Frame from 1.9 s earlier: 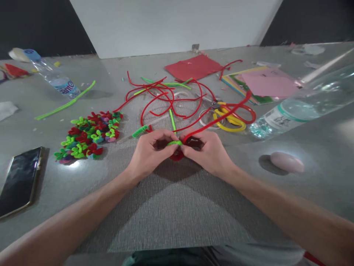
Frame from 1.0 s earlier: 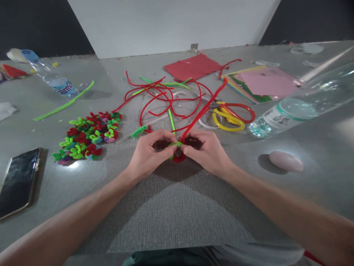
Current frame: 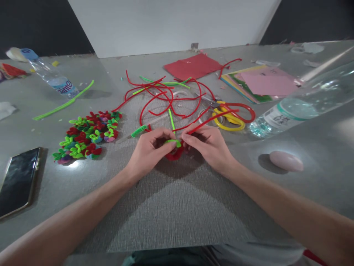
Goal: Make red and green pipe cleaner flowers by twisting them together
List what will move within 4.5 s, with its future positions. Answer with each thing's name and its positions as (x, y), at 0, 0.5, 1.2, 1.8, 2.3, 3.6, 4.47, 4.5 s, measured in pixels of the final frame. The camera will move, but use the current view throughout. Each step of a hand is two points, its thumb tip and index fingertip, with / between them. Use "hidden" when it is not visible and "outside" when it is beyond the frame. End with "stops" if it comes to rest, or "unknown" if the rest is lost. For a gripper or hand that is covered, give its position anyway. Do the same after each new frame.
red and green twisted pipe cleaner: (176, 148) (165, 143) (174, 132) (180, 135) (181, 135) stops
right hand: (181, 136)/(181, 142) (177, 140)/(182, 145) (184, 134)/(188, 136) (181, 141)/(183, 143) (180, 142)/(181, 141) stops

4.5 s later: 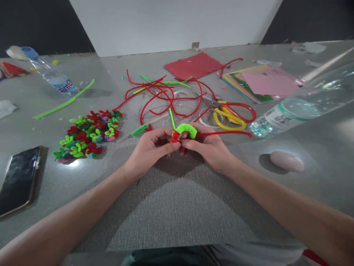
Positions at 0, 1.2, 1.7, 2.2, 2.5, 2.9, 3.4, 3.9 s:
red and green twisted pipe cleaner: (184, 134) (183, 141) (187, 144) (186, 146) (187, 144) (184, 143) (177, 135) (177, 135)
left hand: (184, 146)/(180, 144) (178, 137)/(173, 150) (183, 144)/(179, 150) (182, 146)/(176, 156) (182, 144)/(179, 151) (176, 144)/(177, 148) (181, 144)/(175, 136) (179, 146)/(175, 135)
right hand: (179, 142)/(183, 140) (176, 144)/(180, 142) (180, 140)/(183, 140) (181, 144)/(178, 143) (182, 139)/(181, 139) (180, 140)/(178, 139) (179, 143)/(179, 129) (180, 144)/(181, 130)

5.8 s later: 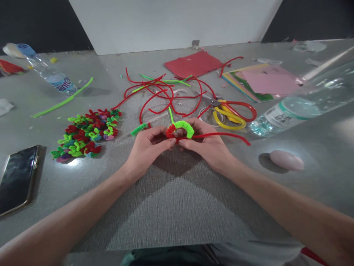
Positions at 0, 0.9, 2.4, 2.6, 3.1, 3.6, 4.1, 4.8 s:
red and green twisted pipe cleaner: (180, 131) (179, 132) (171, 129) (170, 131) (173, 141) (171, 142) (172, 150) (178, 151)
left hand: (177, 140)/(177, 137) (178, 146)/(177, 141) (176, 135)/(173, 138) (184, 148)/(181, 138) (177, 136)/(166, 159) (182, 147)/(178, 143) (182, 143)/(175, 144) (178, 142)/(177, 140)
right hand: (179, 141)/(180, 130) (179, 142)/(181, 133) (181, 133)/(187, 131) (180, 135)/(187, 135) (183, 132)/(188, 133) (183, 133)/(188, 135) (177, 143)/(182, 149) (184, 138)/(188, 146)

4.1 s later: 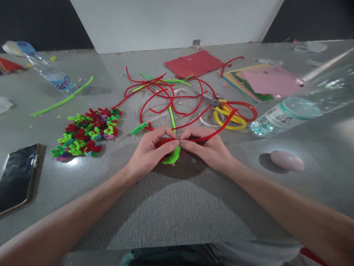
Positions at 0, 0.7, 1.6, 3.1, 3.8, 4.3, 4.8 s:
red and green twisted pipe cleaner: (173, 150) (179, 151) (180, 148) (183, 152) (185, 156) (187, 129) (175, 144)
left hand: (183, 143)/(176, 143) (179, 141)/(177, 140) (176, 144)/(176, 144) (173, 146)/(173, 155) (177, 148)/(174, 159) (149, 117)/(149, 127) (142, 112)/(142, 124)
right hand: (178, 142)/(182, 149) (184, 138)/(189, 146) (176, 141)/(183, 124) (187, 139)/(183, 138) (189, 132)/(186, 132) (200, 119)/(199, 118) (175, 142)/(178, 145)

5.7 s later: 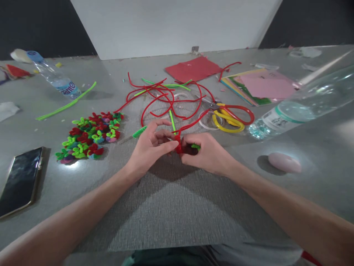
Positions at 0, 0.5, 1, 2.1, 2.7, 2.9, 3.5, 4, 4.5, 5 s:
red and green twisted pipe cleaner: (180, 148) (178, 152) (178, 155) (178, 136) (177, 139) (176, 141) (178, 137) (181, 139) (180, 147) (180, 154)
left hand: (178, 143)/(171, 126) (164, 131)/(156, 119) (126, 112)/(112, 107) (174, 146)/(177, 142) (177, 143)/(177, 143) (175, 143)/(176, 143) (170, 139)/(171, 141) (173, 141)/(173, 142) (175, 143)/(173, 145) (173, 148)/(175, 146)
right hand: (183, 156)/(188, 157) (183, 158)/(188, 159) (184, 162)/(187, 163) (177, 144)/(177, 138) (180, 142)/(179, 137) (180, 141)/(180, 136) (184, 133)/(185, 131) (180, 144)/(177, 137) (184, 144)/(185, 143) (178, 144)/(179, 142)

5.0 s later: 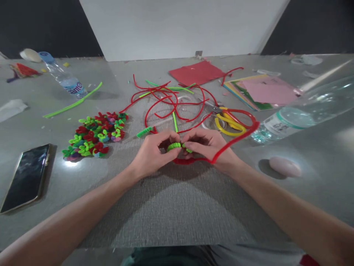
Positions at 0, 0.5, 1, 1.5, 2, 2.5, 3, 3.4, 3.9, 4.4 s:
small green pipe cleaner coil: (188, 149) (186, 149) (185, 149) (187, 149) (186, 150) (181, 149) (183, 148) (181, 149) (182, 152) (189, 135)
left hand: (177, 149)/(179, 147) (175, 149)/(175, 150) (175, 151)/(175, 152) (176, 152)/(177, 151) (179, 152)/(176, 153) (175, 152)/(173, 153) (174, 149)/(176, 152) (176, 150)/(176, 155) (174, 153)/(175, 155) (175, 145)/(173, 146)
right hand: (183, 145)/(183, 143) (183, 146)/(183, 145) (181, 146)/(183, 144) (183, 145)/(184, 143) (182, 147)/(183, 145) (182, 152)/(181, 150) (185, 150)/(180, 149) (185, 152)/(181, 152) (182, 153)/(180, 153) (191, 137)/(189, 135)

